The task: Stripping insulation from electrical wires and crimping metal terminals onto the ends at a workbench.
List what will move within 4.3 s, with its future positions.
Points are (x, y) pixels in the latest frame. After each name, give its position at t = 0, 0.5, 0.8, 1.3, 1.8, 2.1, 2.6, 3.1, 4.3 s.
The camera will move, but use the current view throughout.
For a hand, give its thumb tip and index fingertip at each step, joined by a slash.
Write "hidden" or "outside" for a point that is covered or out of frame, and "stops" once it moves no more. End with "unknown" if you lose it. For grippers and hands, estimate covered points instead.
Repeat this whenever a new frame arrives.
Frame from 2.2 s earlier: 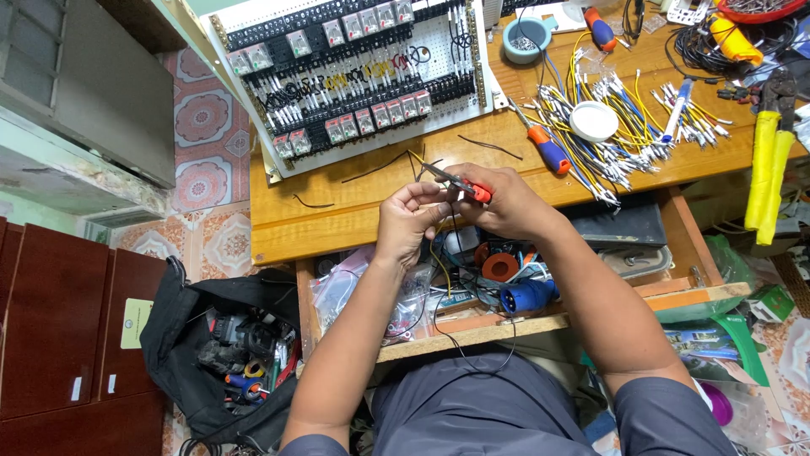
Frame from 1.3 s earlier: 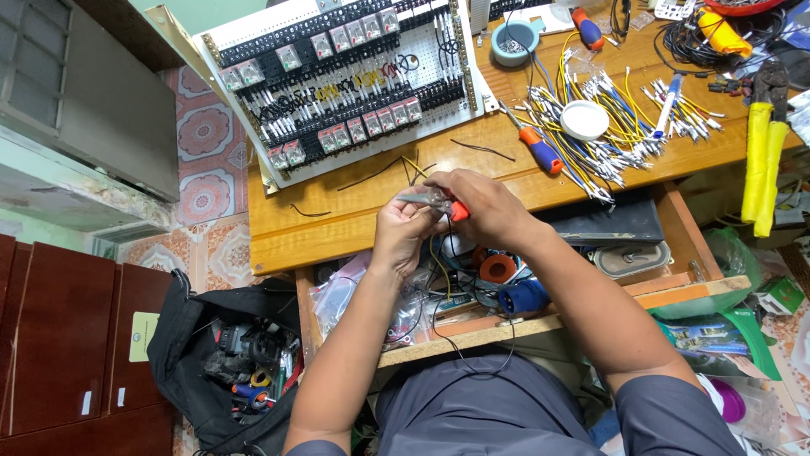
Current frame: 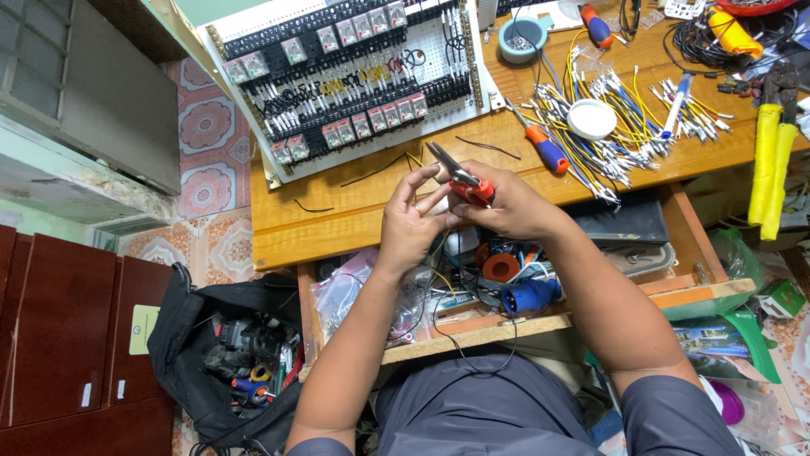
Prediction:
red-handled wire snips: (466, 181) (469, 182) (472, 186) (478, 186) (480, 180) (482, 172) (512, 146) (518, 142) (515, 234)
yellow-green wire: (437, 263) (437, 254) (442, 248) (436, 247) (434, 248) (435, 250) (455, 224) (454, 224) (445, 198)
left hand: (464, 218)/(435, 168) (458, 208)/(435, 174) (459, 204)/(457, 193) (449, 197)/(450, 192) (450, 198)/(453, 189) (452, 202)/(454, 194) (464, 212)/(464, 206) (459, 215)/(464, 209) (446, 207)/(451, 204)
right hand: (454, 211)/(442, 179) (459, 200)/(442, 172) (460, 194)/(452, 165) (449, 189)/(453, 161) (453, 190)/(451, 161) (451, 195)/(450, 163) (472, 172)/(479, 135) (476, 164)/(489, 127) (512, 253)/(502, 234)

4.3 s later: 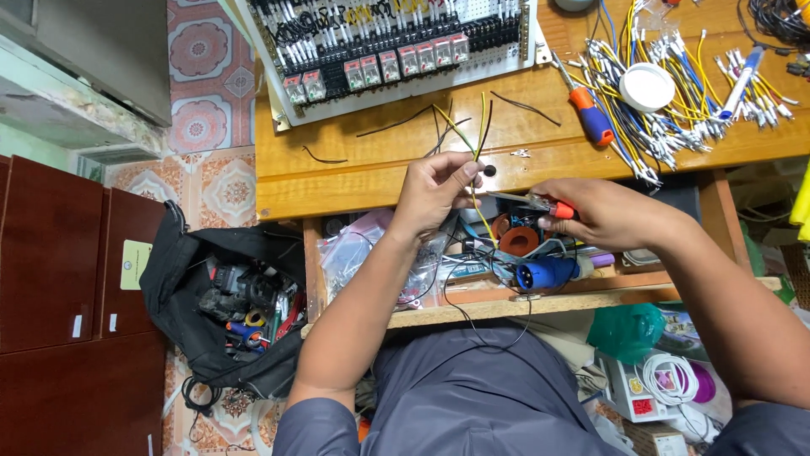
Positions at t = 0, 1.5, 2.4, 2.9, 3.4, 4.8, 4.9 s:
red-handled wire snips: (547, 205) (531, 219) (541, 190) (552, 108) (512, 82) (562, 95) (555, 101)
yellow-green wire: (476, 158) (507, 176) (478, 132) (421, 96) (440, 101) (456, 131) (452, 132)
short green-yellow wire piece: hidden hidden (504, 225) (505, 165) (506, 105) stops
left hand: (476, 168)/(481, 165) (497, 187)/(504, 191) (479, 160)/(483, 164) (426, 129)/(432, 129) (439, 134)/(441, 132) (468, 152)/(463, 135) (487, 162)/(489, 140)
right hand: (542, 226)/(531, 204) (542, 234)/(535, 209) (508, 215)/(511, 180) (528, 135)/(528, 102) (518, 110)/(513, 76) (507, 114)/(530, 80) (498, 124)/(520, 86)

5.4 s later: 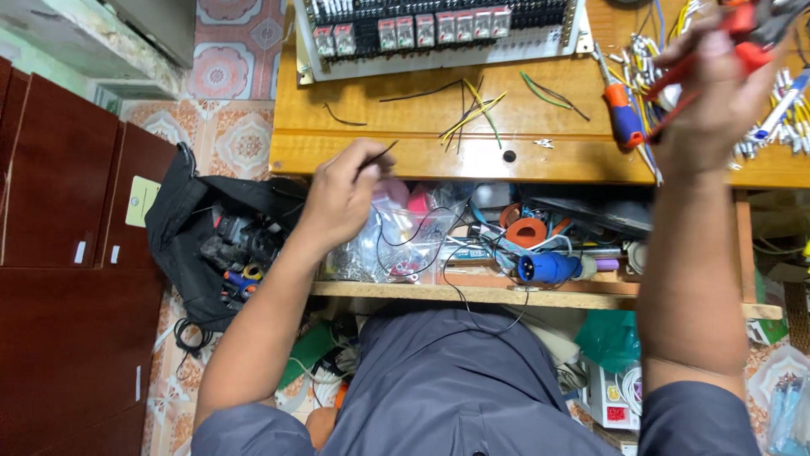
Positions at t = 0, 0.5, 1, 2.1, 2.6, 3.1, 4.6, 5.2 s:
red-handled wire snips: (747, 38) (646, 162) (607, 217) (496, 232) (518, 194) (502, 198) (522, 195) (516, 197)
long thin black wire: (444, 269) (444, 268) (436, 264) (447, 258) (451, 256) (440, 243) (458, 235) (451, 235)
left hand: (374, 167)/(387, 159) (399, 255)/(404, 249) (386, 224)/(386, 216) (425, 116)/(439, 105) (466, 117)/(447, 88) (488, 152)/(483, 124) (493, 148)/(501, 156) (487, 150)/(498, 134)
right hand: (712, 34)/(739, 8) (603, 187)/(650, 121) (584, 241)/(601, 170) (455, 172)/(447, 168) (506, 113)/(492, 100) (492, 122)/(488, 116) (504, 120)/(502, 110) (502, 118)/(503, 109)

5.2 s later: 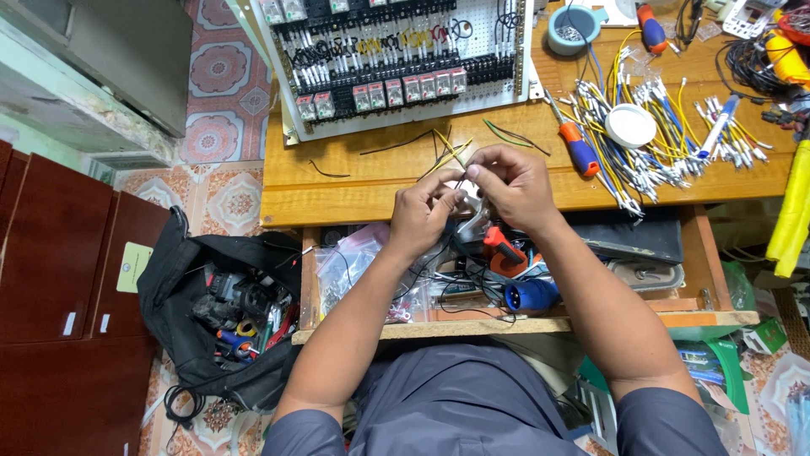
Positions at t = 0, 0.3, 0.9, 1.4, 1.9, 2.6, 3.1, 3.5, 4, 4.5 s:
red-handled wire snips: (490, 232) (495, 224) (505, 212) (518, 214) (526, 210) (525, 172) (502, 197) (508, 226) (494, 225) (491, 225)
long thin black wire: (434, 272) (429, 270) (436, 269) (433, 271) (433, 274) (423, 261) (420, 254) stops
short black wire with white ferrule: hidden hidden hidden hidden hidden (439, 144) (428, 142) (425, 146) stops
left hand: (459, 192)/(467, 178) (458, 180)/(462, 174) (459, 185)/(467, 175) (470, 208)/(472, 198) (469, 208)/(469, 200) (454, 182)/(451, 180) (446, 172)/(444, 175) stops
right hand: (468, 163)/(468, 156) (481, 155)/(482, 151) (496, 143)/(496, 139) (492, 151)/(491, 148) (491, 153)/(490, 151) (545, 115)/(492, 130) (498, 219)/(479, 167) (504, 236)/(487, 203) (495, 240)/(472, 202) (493, 240)/(468, 202)

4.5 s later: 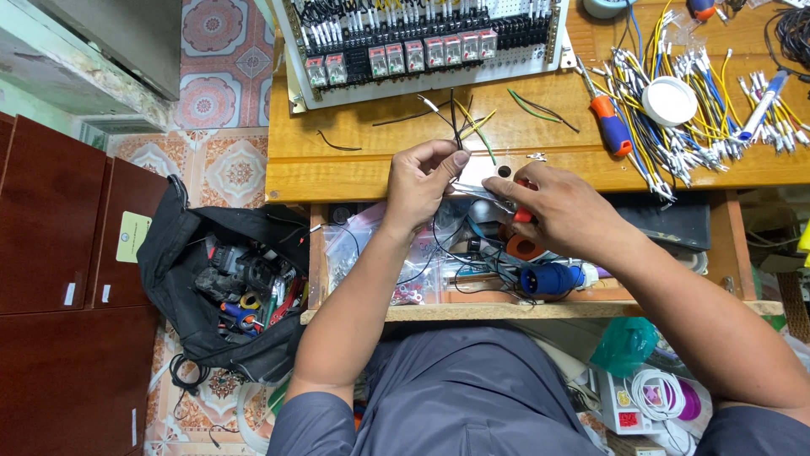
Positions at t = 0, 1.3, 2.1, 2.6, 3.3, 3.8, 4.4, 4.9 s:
red-handled wire snips: (511, 206) (515, 209) (536, 199) (509, 129) (574, 97) (486, 178) (472, 181) (483, 168)
short black wire with white ferrule: (444, 119) (447, 120) (455, 123) (481, 127) (544, 114) (556, 112) stops
left hand: (468, 151)/(465, 151) (473, 152)/(470, 154) (468, 150)/(469, 152) (480, 162)/(479, 157) (474, 157)/(472, 155) (458, 146)/(459, 147) (453, 140)/(456, 143) (454, 141)/(456, 145)
right hand: (513, 222)/(488, 181) (503, 224)/(491, 186) (518, 208)/(509, 176) (476, 152)/(482, 105) (532, 110)/(548, 77) (459, 182)/(461, 143) (461, 177)/(456, 148) (463, 173)/(468, 134)

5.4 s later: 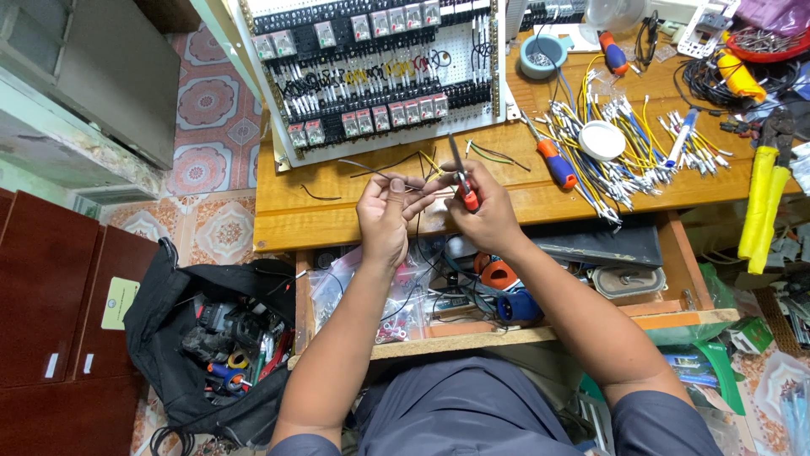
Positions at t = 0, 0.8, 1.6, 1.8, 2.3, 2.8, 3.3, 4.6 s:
red-handled wire snips: (466, 189) (489, 179) (509, 164) (518, 161) (493, 178) (500, 174) (500, 177) (483, 189)
long thin black wire: (420, 253) (433, 252) (430, 265) (431, 266) (430, 265) (427, 267) (426, 269) (422, 272)
left hand: (397, 177)/(402, 178) (426, 186)/(428, 185) (455, 209)/(458, 210) (456, 214)/(461, 212) (448, 207)/(453, 199) stops
right hand: (447, 200)/(442, 164) (455, 187)/(452, 168) (470, 173)/(475, 149) (477, 169)/(481, 146) (455, 193)/(458, 165) (462, 181)/(471, 156) (463, 180)/(473, 157) (452, 195)/(456, 168)

